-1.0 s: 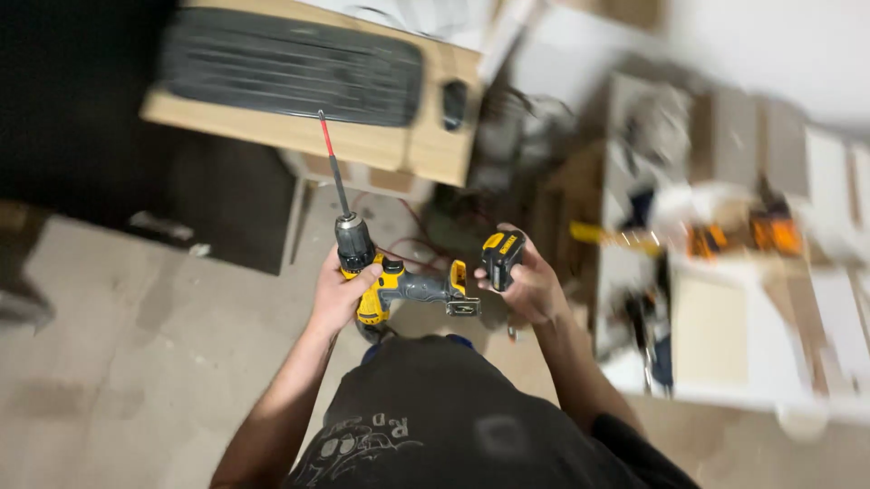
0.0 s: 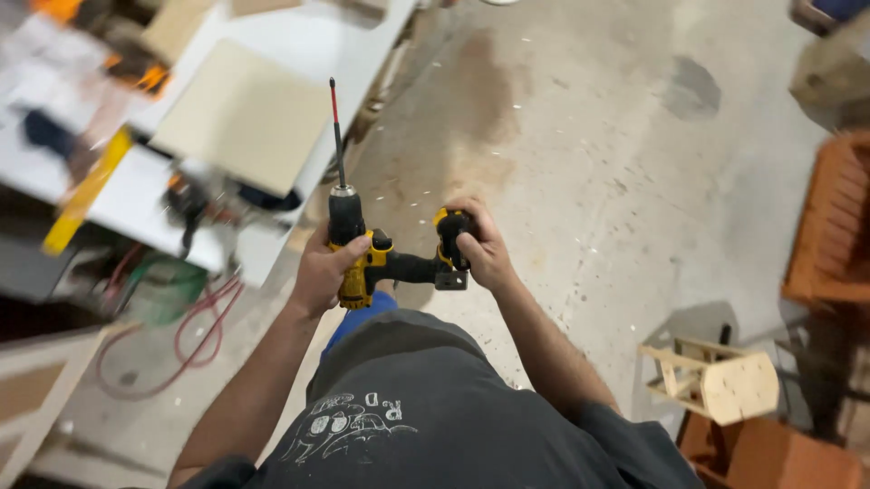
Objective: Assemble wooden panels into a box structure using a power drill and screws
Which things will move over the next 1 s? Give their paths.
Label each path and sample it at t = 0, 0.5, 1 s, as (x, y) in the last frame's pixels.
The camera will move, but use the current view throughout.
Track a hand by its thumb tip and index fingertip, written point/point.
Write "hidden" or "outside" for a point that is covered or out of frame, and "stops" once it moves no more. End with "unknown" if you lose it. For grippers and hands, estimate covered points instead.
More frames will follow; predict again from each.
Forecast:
yellow and black cordless drill: (374, 265) (439, 90) outside
black and yellow drill battery: (455, 238) (525, 53) outside
left hand: (369, 235)/(358, 219) (444, 49)/(436, 64) outside
right hand: (462, 231)/(452, 202) (515, 86)/(522, 29) outside

